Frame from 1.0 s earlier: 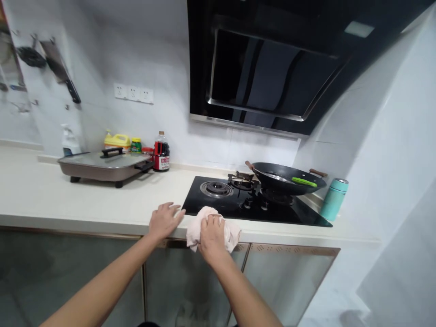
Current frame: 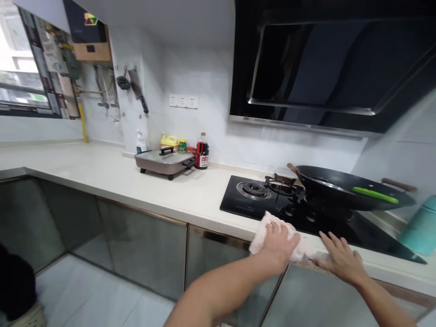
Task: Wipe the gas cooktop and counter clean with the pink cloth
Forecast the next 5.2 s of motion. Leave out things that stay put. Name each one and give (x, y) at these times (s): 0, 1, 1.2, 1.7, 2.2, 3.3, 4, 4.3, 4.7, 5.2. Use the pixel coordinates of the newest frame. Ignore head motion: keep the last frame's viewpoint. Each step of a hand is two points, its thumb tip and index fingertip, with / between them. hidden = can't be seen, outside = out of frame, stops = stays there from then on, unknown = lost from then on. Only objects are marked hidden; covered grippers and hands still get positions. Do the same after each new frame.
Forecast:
pink cloth: (276, 239) (180, 214) (179, 214) (253, 234) (273, 242) (265, 236) (228, 230) (182, 217) (184, 217) (218, 226)
left hand: (289, 256)/(296, 235) (170, 226)/(179, 204) (171, 224)/(178, 204) (257, 238)/(260, 227) (270, 253)/(275, 235) (270, 250)/(272, 229) (224, 240)/(229, 219) (173, 224)/(181, 204) (181, 227)/(186, 205) (215, 224)/(223, 213)

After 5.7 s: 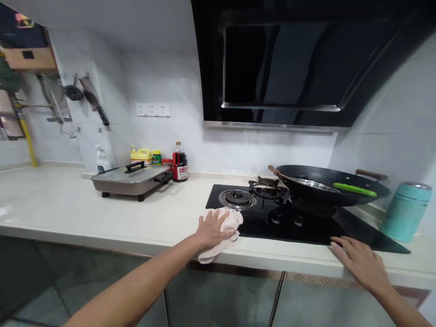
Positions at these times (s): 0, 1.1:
pink cloth: (221, 231) (262, 208)
left hand: (233, 232)/(228, 213) (272, 204)/(270, 202)

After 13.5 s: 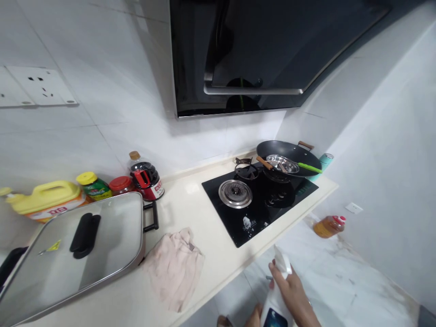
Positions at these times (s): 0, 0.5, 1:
white spray bottle: (278, 298) (235, 290) (233, 270)
right hand: (271, 263)/(274, 276) (226, 287)/(228, 277) (219, 237)/(222, 233)

